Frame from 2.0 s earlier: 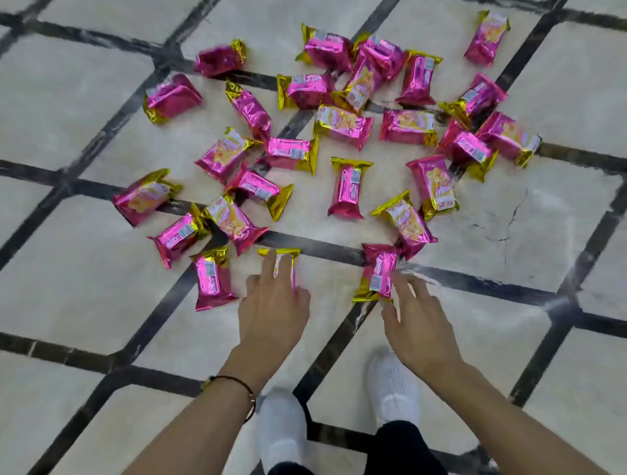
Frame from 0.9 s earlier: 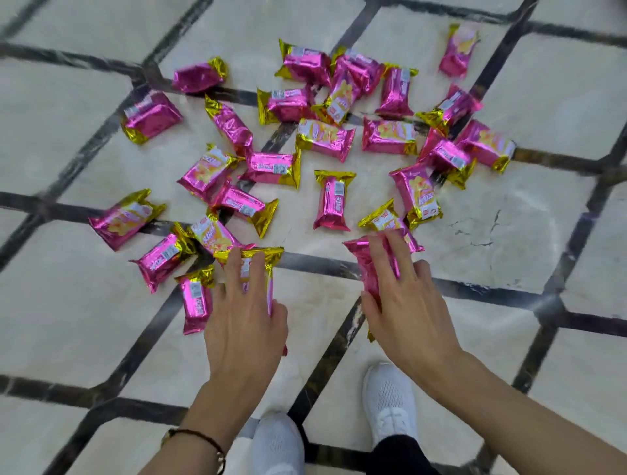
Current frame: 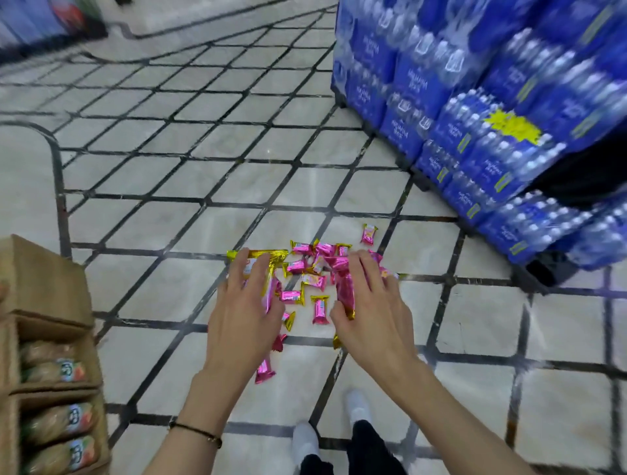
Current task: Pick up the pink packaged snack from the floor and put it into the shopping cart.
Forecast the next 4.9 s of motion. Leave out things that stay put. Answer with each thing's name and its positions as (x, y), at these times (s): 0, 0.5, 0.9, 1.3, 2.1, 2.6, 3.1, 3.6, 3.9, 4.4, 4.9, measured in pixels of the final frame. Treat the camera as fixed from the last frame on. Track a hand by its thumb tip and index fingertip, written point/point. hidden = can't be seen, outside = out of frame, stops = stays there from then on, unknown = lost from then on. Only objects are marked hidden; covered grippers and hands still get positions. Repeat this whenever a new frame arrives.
pink and gold snack packet: (261, 286) (433, 291) outside hidden outside outside outside outside stops
pink and gold snack packet: (348, 289) (574, 362) outside hidden hidden outside outside outside stops
left hand: (277, 293)/(268, 254) (450, 317)/(463, 258) outside unknown
right hand: (338, 299)/(352, 249) (550, 381)/(612, 326) outside unknown

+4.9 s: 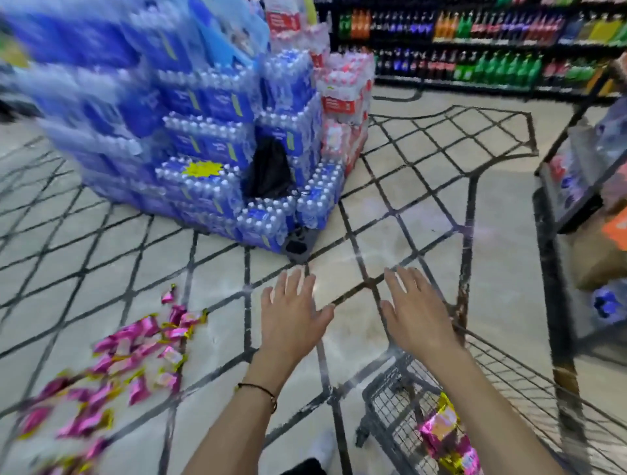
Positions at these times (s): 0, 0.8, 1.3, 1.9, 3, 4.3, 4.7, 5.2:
pink and gold snack packet: hidden hidden (96, 420) (96, 420) (96, 420) (44, 429) outside outside
left hand: (331, 305)/(312, 280) outside outside outside outside/(55, 474) outside outside outside
right hand: (385, 301)/(391, 270) outside outside outside (80, 437)/(72, 431) (44, 431)/(31, 428) outside outside

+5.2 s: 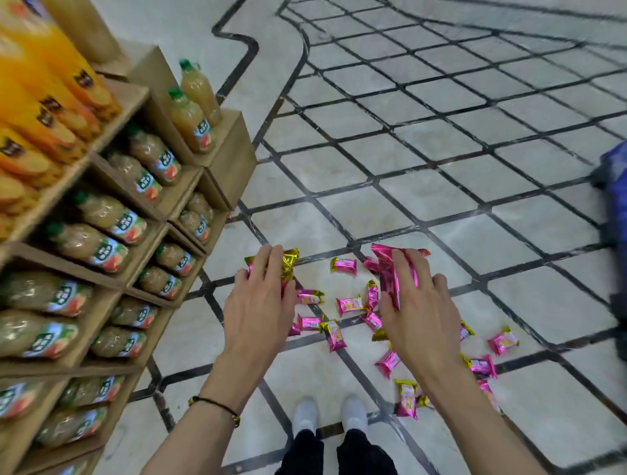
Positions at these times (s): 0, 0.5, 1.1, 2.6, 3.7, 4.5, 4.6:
pink and gold snack packet: (275, 282) (315, 264) (489, 344) hidden hidden outside outside
pink and gold snack packet: (395, 281) (470, 272) outside hidden hidden outside outside
left hand: (291, 279)/(279, 247) (341, 264)/(325, 223) (513, 360)/(540, 306) unknown
right hand: (387, 295)/(398, 255) (459, 293)/(480, 233) outside unknown

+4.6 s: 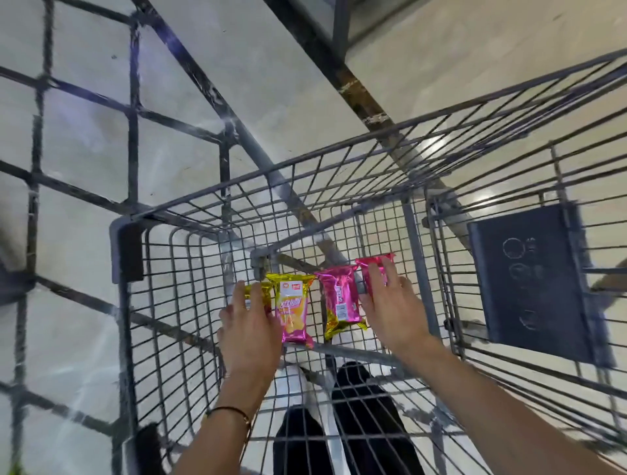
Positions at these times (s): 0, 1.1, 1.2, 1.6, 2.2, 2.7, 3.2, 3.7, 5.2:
pink and gold snack packet: (376, 284) (384, 368) (384, 368) (384, 368) hidden hidden hidden hidden hidden

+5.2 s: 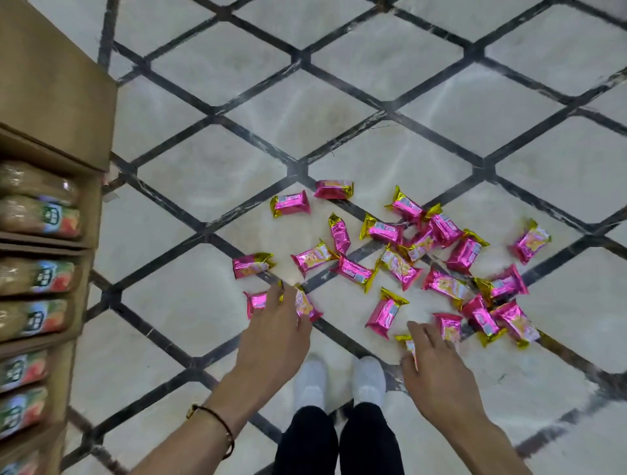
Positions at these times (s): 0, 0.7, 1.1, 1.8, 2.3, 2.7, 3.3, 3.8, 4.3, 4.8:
pink and gold snack packet: (303, 305) (303, 305) (298, 300) (301, 291) (249, 181) hidden hidden hidden hidden hidden
pink and gold snack packet: (386, 312) (386, 312) (385, 311) (391, 312) outside hidden hidden hidden hidden hidden
left hand: (301, 310)/(294, 285) (313, 301)/(299, 289) (307, 306)/(299, 291) (313, 303)/(310, 278) (292, 236)/(300, 63) unknown
right hand: (406, 350)/(408, 318) (370, 310)/(383, 291) (378, 318)/(384, 296) (380, 329)/(386, 289) outside unknown

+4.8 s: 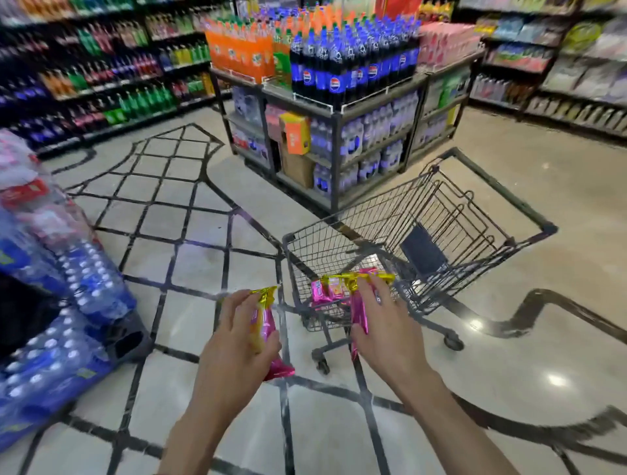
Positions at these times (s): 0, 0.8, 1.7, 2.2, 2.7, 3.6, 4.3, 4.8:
pink and gold snack packet: (264, 328) (337, 205) (344, 246) (336, 262) (337, 255) (344, 207) hidden hidden
pink and gold snack packet: (363, 311) (387, 201) (369, 241) (358, 256) (357, 251) (361, 203) hidden hidden
left hand: (276, 332)/(262, 296) (348, 203)/(336, 191) (353, 242)/(343, 236) (345, 261)/(336, 253) (343, 256)/(336, 248) (337, 201)/(328, 195) (325, 226)/(304, 228) (329, 377)/(292, 399)
right hand: (354, 321)/(362, 276) (381, 207)/(383, 184) (369, 245)/(363, 231) (357, 261)/(353, 247) (357, 254)/(355, 243) (364, 194)/(365, 192) (336, 200)/(324, 199) (306, 326)/(275, 322)

